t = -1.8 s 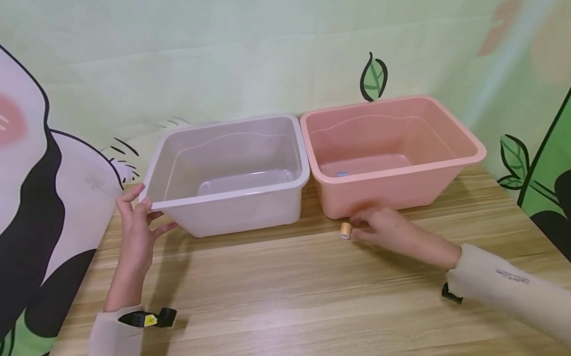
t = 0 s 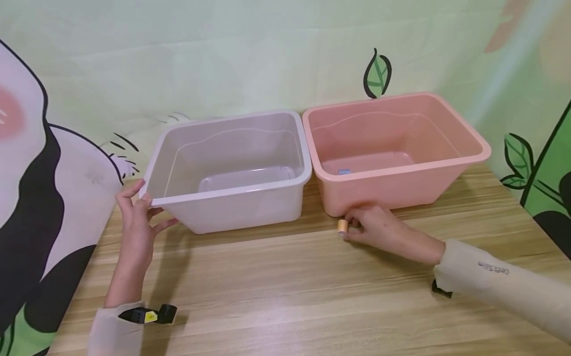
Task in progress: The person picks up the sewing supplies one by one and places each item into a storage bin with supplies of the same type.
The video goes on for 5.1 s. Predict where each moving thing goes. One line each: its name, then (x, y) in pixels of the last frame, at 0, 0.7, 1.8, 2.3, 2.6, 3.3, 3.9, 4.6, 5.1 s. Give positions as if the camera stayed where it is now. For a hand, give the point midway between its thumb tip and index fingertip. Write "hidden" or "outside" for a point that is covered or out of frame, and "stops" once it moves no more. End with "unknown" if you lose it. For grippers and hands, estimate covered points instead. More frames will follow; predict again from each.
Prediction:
small orange thread spool: (343, 226) (343, 229) (343, 225) (342, 227) (342, 223) (346, 207) (351, 200) (352, 191) (352, 184)
right hand: (338, 226) (337, 228) (338, 225) (335, 226) (335, 223) (340, 209) (344, 201) (345, 194) (345, 189)

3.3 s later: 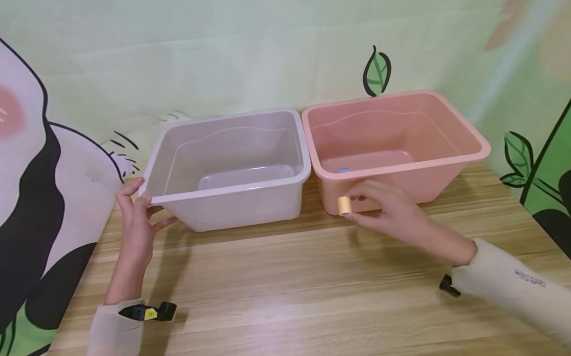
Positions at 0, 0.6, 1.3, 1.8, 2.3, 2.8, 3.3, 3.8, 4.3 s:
small orange thread spool: (344, 206) (349, 198) (351, 189) (350, 183) (352, 176) (353, 166) (351, 156) (350, 151) (351, 146)
right hand: (338, 207) (343, 200) (344, 192) (344, 187) (346, 182) (347, 174) (346, 164) (346, 158) (347, 153)

